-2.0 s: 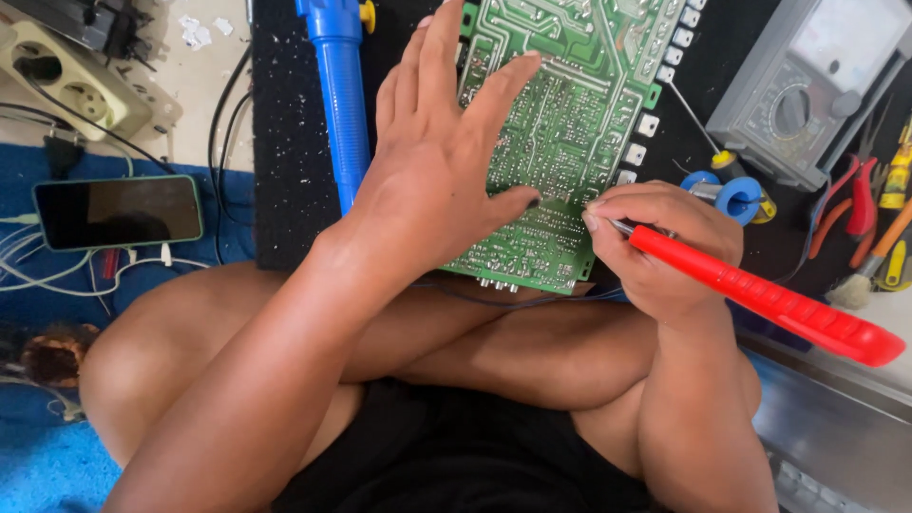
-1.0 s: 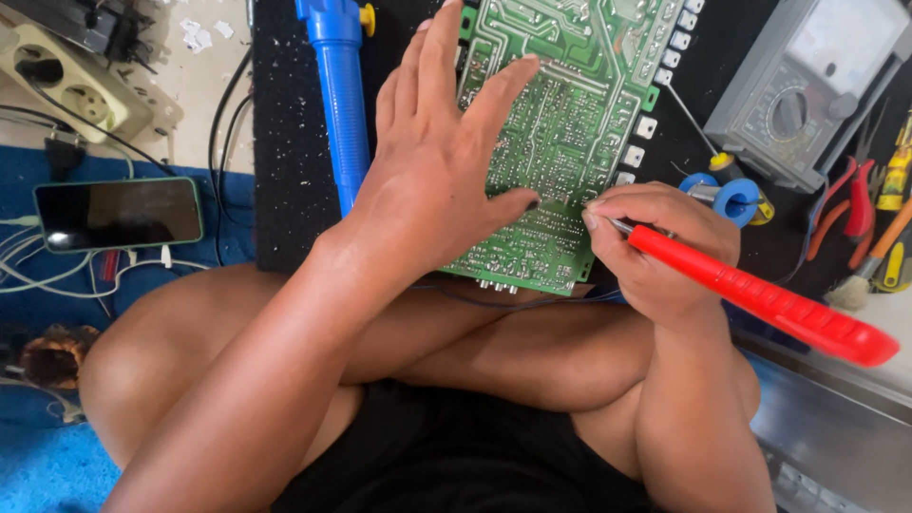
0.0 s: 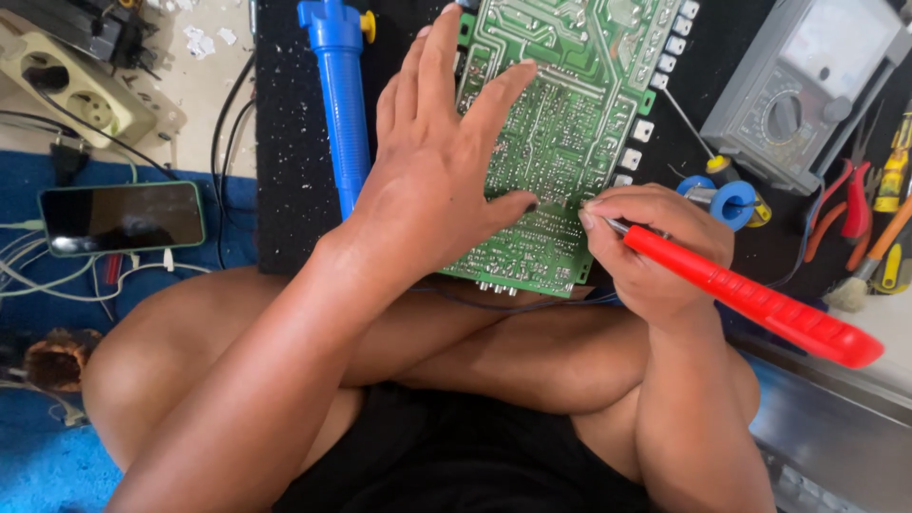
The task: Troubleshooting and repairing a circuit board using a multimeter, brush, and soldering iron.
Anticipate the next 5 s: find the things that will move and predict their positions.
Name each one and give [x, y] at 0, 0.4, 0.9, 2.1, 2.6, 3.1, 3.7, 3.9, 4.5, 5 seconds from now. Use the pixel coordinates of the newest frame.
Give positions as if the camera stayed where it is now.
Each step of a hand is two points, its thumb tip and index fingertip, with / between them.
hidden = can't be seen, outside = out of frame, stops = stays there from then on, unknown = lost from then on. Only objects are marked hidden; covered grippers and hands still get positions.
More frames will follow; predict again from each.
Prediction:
red utility knife: [745, 294] [747, 294] [742, 297] [747, 293] [744, 291] [747, 288] [772, 274] [778, 294] [756, 326] [844, 371]
green circuit board: [550, 125] [550, 126] [547, 125] [551, 124] [551, 123] [552, 122] [562, 103] [558, 115] [554, 135] [548, 158]
left hand: [519, 192]/[522, 60] [521, 193]/[523, 61] [513, 193]/[521, 60] [519, 192]/[522, 57] [519, 191]/[523, 55] [518, 188]/[526, 55] [515, 198]/[513, 73] [517, 194]/[502, 111] [476, 209]/[484, 193] [553, 233]/[573, 219]
right hand: [590, 213]/[600, 209] [591, 211]/[602, 210] [588, 214]/[598, 209] [590, 211]/[604, 209] [588, 211]/[602, 209] [589, 214]/[602, 210] [645, 229]/[652, 224] [687, 224]/[693, 216] [726, 263]/[740, 269] [674, 356]/[691, 322]

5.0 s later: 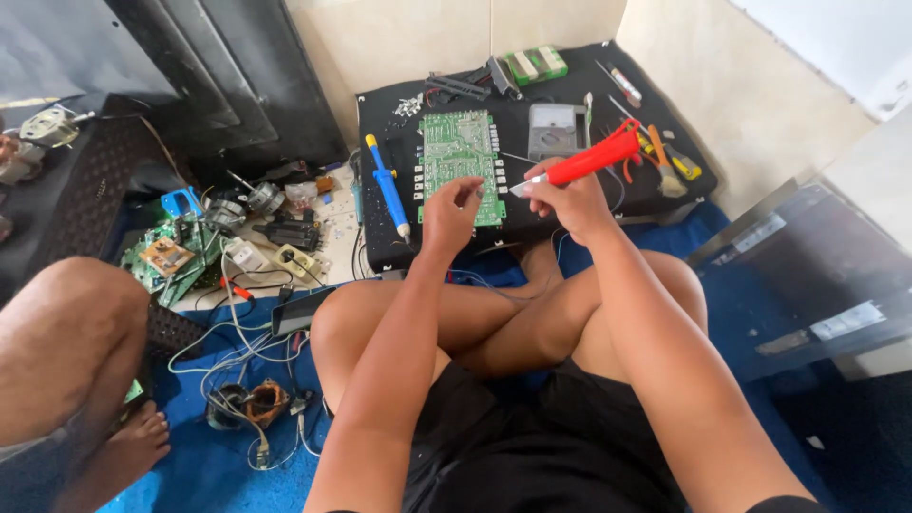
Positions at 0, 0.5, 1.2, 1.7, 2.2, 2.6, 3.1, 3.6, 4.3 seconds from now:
red utility knife: [584, 161] [560, 173] [577, 186] [588, 189] [573, 188] stops
green circuit board: [460, 165] [460, 165] [452, 142] [463, 142] [471, 156] [471, 165] stops
left hand: [482, 194]/[484, 183] [495, 205]/[484, 178] [446, 186]/[427, 162] [466, 204]/[444, 167] [468, 218]/[443, 173] [475, 229]/[446, 180] [471, 222]/[444, 178] stops
right hand: [525, 188]/[528, 178] [503, 205]/[503, 193] [514, 209]/[517, 199] [523, 204]/[528, 195] [515, 200]/[518, 190] [522, 200]/[526, 190] stops

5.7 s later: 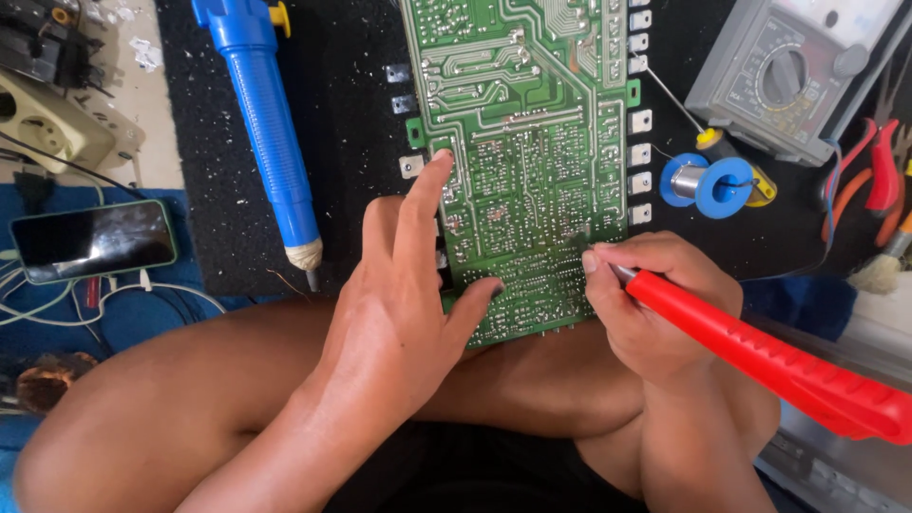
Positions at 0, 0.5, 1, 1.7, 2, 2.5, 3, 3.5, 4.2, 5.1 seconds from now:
red utility knife: [758, 352] [760, 351] [765, 350] [763, 347] [764, 346] [758, 353] [760, 366] [702, 387] stops
right hand: [591, 256]/[609, 255] [593, 256]/[615, 255] [598, 252]/[619, 254] [597, 250]/[617, 253] [598, 250]/[617, 251] [597, 255]/[617, 255] [599, 256]/[616, 256] [588, 272]/[596, 264] stops

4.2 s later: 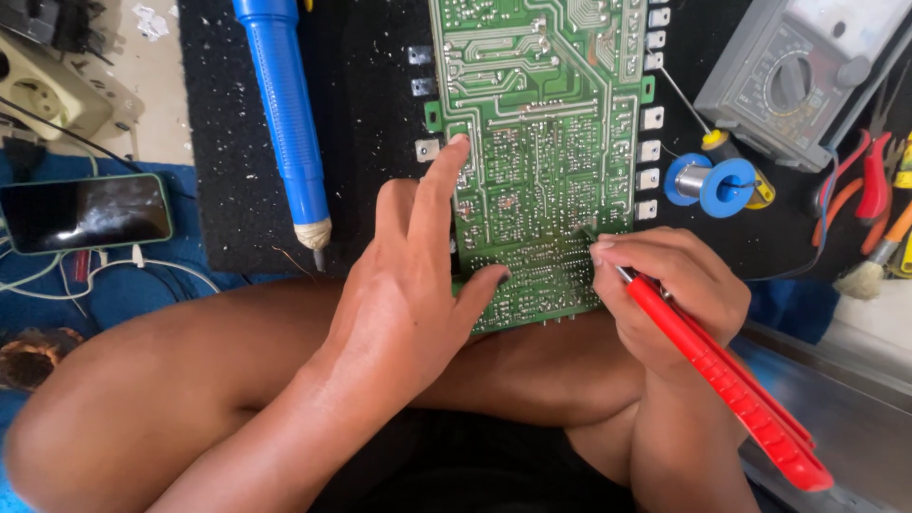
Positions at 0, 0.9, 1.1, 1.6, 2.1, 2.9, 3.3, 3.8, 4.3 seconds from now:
red utility knife: [715, 373] [714, 373] [717, 370] [730, 365] [771, 340] [773, 330] [775, 334] [768, 341] [772, 342]
right hand: [601, 251]/[607, 249] [593, 259]/[601, 252] [598, 249]/[607, 250] [600, 245]/[610, 250] [603, 247]/[622, 244] [604, 243]/[621, 242] [606, 241]/[624, 240] [604, 245]/[621, 245] [603, 248]/[622, 248]

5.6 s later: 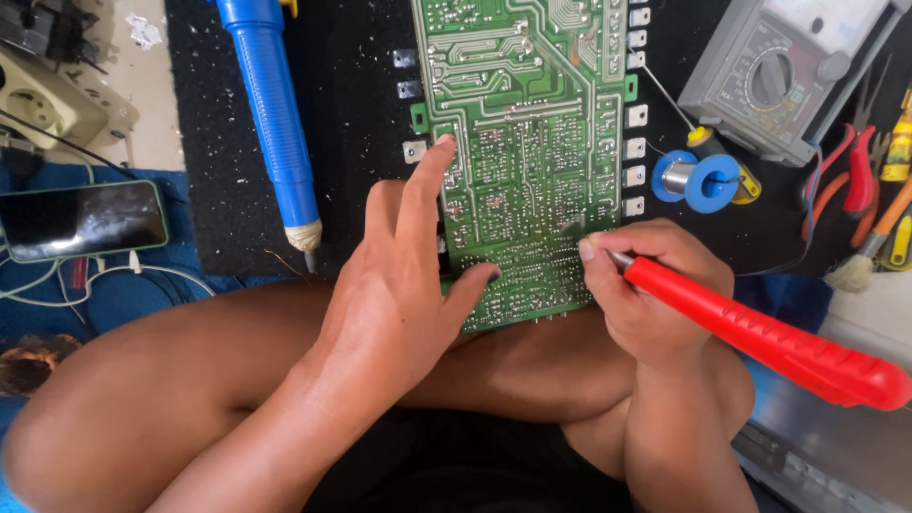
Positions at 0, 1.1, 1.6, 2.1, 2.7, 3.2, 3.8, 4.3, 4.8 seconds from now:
red utility knife: [755, 329] [751, 331] [757, 323] [754, 317] [757, 312] [844, 219] [891, 114] [881, 114] [831, 92]
green circuit board: [523, 137] [523, 137] [522, 137] [520, 137] [525, 135] [520, 122] [534, 118] [521, 126] [494, 124]
left hand: [479, 273]/[438, 141] [478, 272]/[438, 141] [477, 274]/[440, 142] [476, 271]/[436, 143] [480, 268]/[438, 139] [482, 254]/[417, 138] [489, 220]/[398, 108] [484, 230]/[383, 107] [457, 231]/[367, 95]
right hand: [589, 247]/[606, 243] [585, 247]/[602, 245] [590, 242]/[608, 239] [591, 238]/[607, 238] [598, 236]/[615, 236] [739, 226]/[747, 200] [857, 187]/[873, 167] [878, 192]/[859, 188] outside

